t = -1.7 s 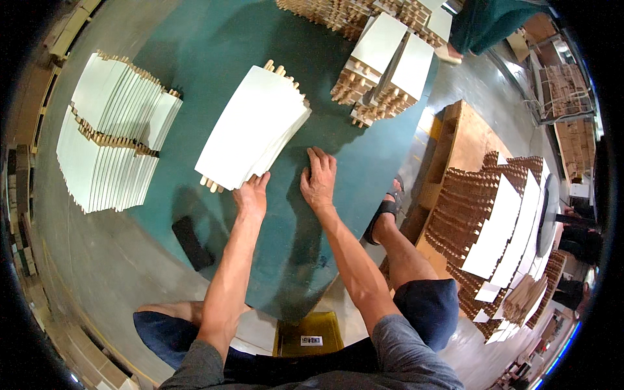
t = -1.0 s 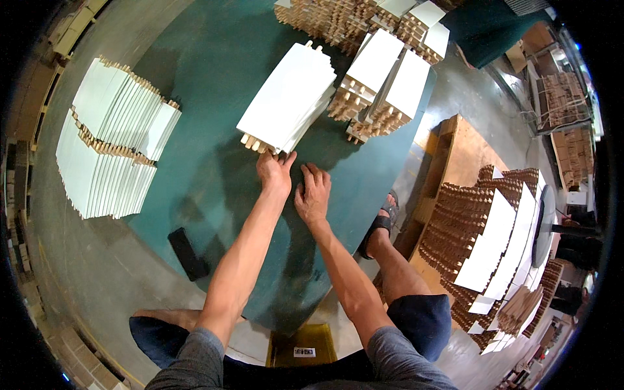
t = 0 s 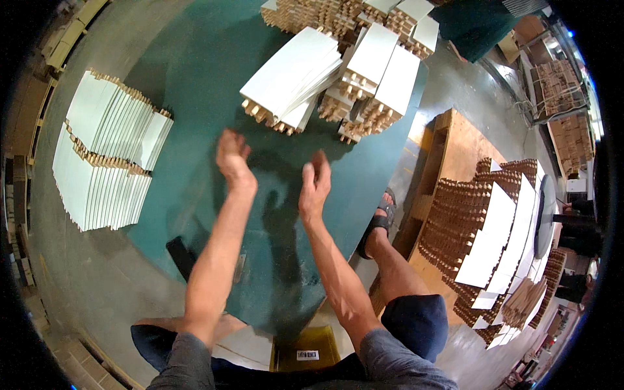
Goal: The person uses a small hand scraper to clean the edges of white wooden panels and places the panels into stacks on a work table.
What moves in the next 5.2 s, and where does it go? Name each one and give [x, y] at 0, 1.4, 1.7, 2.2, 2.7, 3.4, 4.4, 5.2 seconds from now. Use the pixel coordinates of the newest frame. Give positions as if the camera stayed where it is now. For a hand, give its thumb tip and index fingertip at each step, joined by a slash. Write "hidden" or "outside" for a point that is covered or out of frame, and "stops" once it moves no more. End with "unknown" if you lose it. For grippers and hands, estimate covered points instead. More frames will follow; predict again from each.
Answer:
stack of white doweled panels: [291, 78] [294, 76] [304, 60] [310, 52] stops
left hand: [226, 132]/[230, 128] [272, 125]/[279, 121] [285, 108]/[292, 104] [295, 111]/[299, 119] [207, 255]/[209, 240] [179, 212]/[181, 209] [208, 227]/[207, 212] [183, 261]/[185, 254]
right hand: [306, 165]/[315, 151] [299, 178]/[304, 161] [298, 178]/[301, 160] [299, 180]/[302, 163] [297, 206]/[302, 192] [404, 287]/[414, 268] [413, 301]/[420, 293] outside

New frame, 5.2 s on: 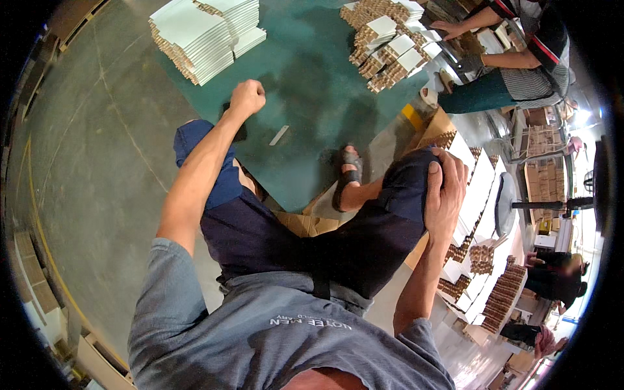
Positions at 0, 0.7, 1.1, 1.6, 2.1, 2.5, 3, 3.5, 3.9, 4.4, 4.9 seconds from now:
small metal scraper blade: [279, 136] [283, 135] [288, 142] [291, 129] [192, 21] [198, 84] hidden hidden hidden outside [307, 51]
left hand: [260, 98]/[262, 96] [281, 145]/[276, 136] [284, 146]/[283, 142] [288, 133]/[285, 133] [197, 38]/[180, 7] [200, 96]/[202, 87] [240, 136]/[226, 135] [243, 136]/[226, 126] [221, 111]/[221, 104] [251, 11]/outside [306, 57]/[310, 55]
right hand: [437, 162]/[438, 152] [415, 148]/[418, 136] [418, 148]/[417, 140] [410, 139]/[411, 129] [406, 136]/[409, 125] [410, 143]/[412, 131] [423, 150]/[423, 143] [391, 134]/[398, 133] [389, 144]/[400, 129] [422, 224]/[416, 223] [443, 222]/[436, 227]

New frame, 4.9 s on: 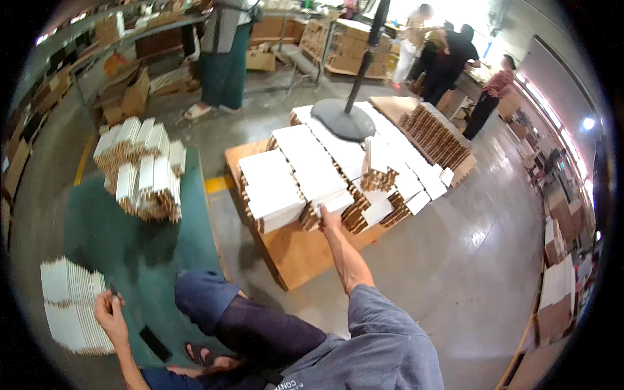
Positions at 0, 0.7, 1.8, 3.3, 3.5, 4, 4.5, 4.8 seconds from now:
small metal scraper blade: [114, 292] [114, 275] hidden [141, 251] [150, 255] [159, 256] [139, 249] [139, 251]
white wooden panel with dowels: [334, 202] [344, 202] [332, 217] [146, 263] [148, 264] [151, 260] stops
left hand: [118, 294]/[118, 290] [114, 283]/[113, 281] [115, 273]/[112, 267] [137, 258]/[135, 253] [145, 263]/[146, 256] [158, 268]/[158, 257] [142, 261]/[141, 255] [176, 271]/[176, 261]
right hand: [331, 203]/[333, 211] [331, 206]/[335, 214] [334, 226]/[327, 215] [172, 249]/[162, 265] [174, 248]/[165, 265] [175, 241]/[164, 256] [177, 242]/[164, 259] [183, 243]/[167, 257]

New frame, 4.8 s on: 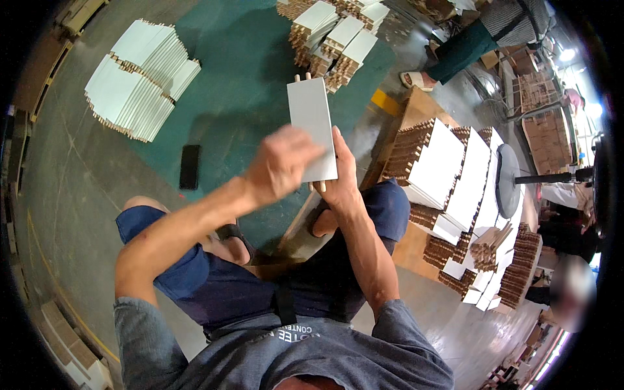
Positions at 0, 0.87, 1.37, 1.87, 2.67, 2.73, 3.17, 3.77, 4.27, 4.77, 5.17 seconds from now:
small metal scraper blade: [286, 95] [279, 98] [289, 121] [291, 103] [304, 96] [309, 106] [312, 108] [245, 73] [177, 47] [208, 32] [238, 21]
white wooden panel with dowels: [312, 130] [312, 139] [295, 146] [308, 150] [309, 156] [309, 155] [309, 156] [301, 175] [276, 160] [254, 147] [254, 147]
left hand: [308, 155]/[320, 147] [271, 112]/[272, 110] [279, 128]/[282, 125] [278, 112]/[281, 109] [287, 106]/[295, 99] [292, 120]/[304, 112] [301, 126]/[312, 114] [198, 51]/[204, 39] [173, 59]/[174, 51] [199, 44]/[205, 34] [233, 33]/[238, 27]
right hand: [337, 133]/[306, 129] [328, 129]/[298, 129] [306, 132]/[289, 133] [324, 137]/[310, 131] [329, 134]/[298, 132] [330, 135]/[301, 132] [334, 137]/[307, 135] [302, 153]/[300, 160] [268, 136]/[290, 135] [256, 156]/[260, 155] [377, 202]/[374, 189]

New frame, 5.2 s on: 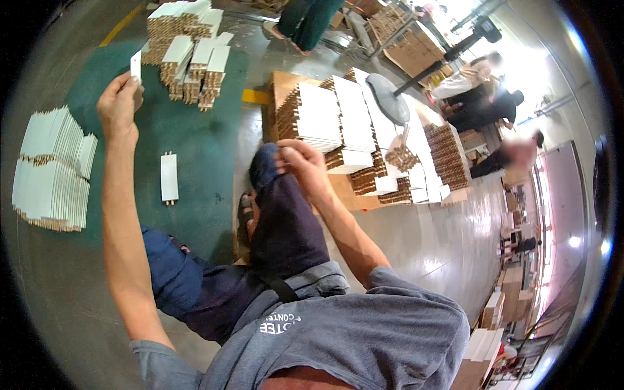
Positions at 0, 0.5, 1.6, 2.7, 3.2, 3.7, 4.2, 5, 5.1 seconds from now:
small metal scraper blade: [136, 67] [113, 86] [137, 93] [170, 83] [198, 86] [213, 98] [230, 123] [201, 98] [203, 98]
white wooden panel with dowels: [357, 159] [357, 159] [362, 163] [256, 96] [223, 120] [222, 118] [225, 117] [234, 116] [228, 118]
left hand: [135, 77]/[136, 73] [114, 94]/[117, 91] [131, 98]/[133, 99] [167, 92]/[166, 89] [189, 92]/[189, 87] [210, 110]/[214, 102] [219, 131]/[226, 120] [194, 110]/[196, 105] [195, 110]/[197, 105]
right hand: [286, 152]/[279, 147] [354, 165]/[349, 174] [346, 164]/[344, 170] [273, 99]/[239, 102] [245, 116]/[211, 129] [244, 116]/[214, 127] [246, 113]/[220, 120] [243, 115]/[219, 124] [238, 118]/[219, 125]

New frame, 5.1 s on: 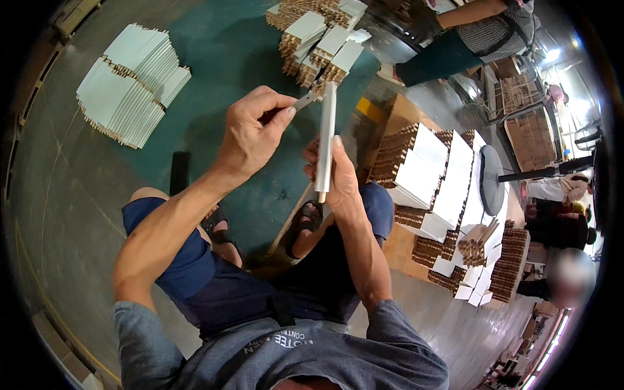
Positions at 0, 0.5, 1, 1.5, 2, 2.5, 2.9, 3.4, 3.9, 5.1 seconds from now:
small metal scraper blade: [305, 100] [303, 97] [317, 127] [331, 158] [325, 137] [319, 115] [315, 99] hidden hidden [294, 50]
white wooden panel with dowels: [326, 137] [299, 155] [314, 150] [320, 145] [335, 144] [325, 142] [313, 150] [289, 158] [228, 159] [241, 166]
left hand: [290, 110]/[294, 105] [290, 105]/[295, 101] [304, 127]/[315, 119] [311, 157]/[325, 149] [313, 180]/[322, 178] [319, 187]/[329, 184] [298, 111]/[309, 103] [343, 239]/[348, 227] [339, 189]/[328, 177] [274, 58]/[277, 49]
right hand: [338, 138]/[314, 132] [331, 138]/[296, 135] [335, 135]/[306, 131] [340, 130]/[312, 123] [352, 129]/[322, 115] [344, 127]/[313, 116] [332, 134]/[303, 129] [332, 141]/[312, 142] [253, 147]/[269, 149] [392, 206]/[388, 198]

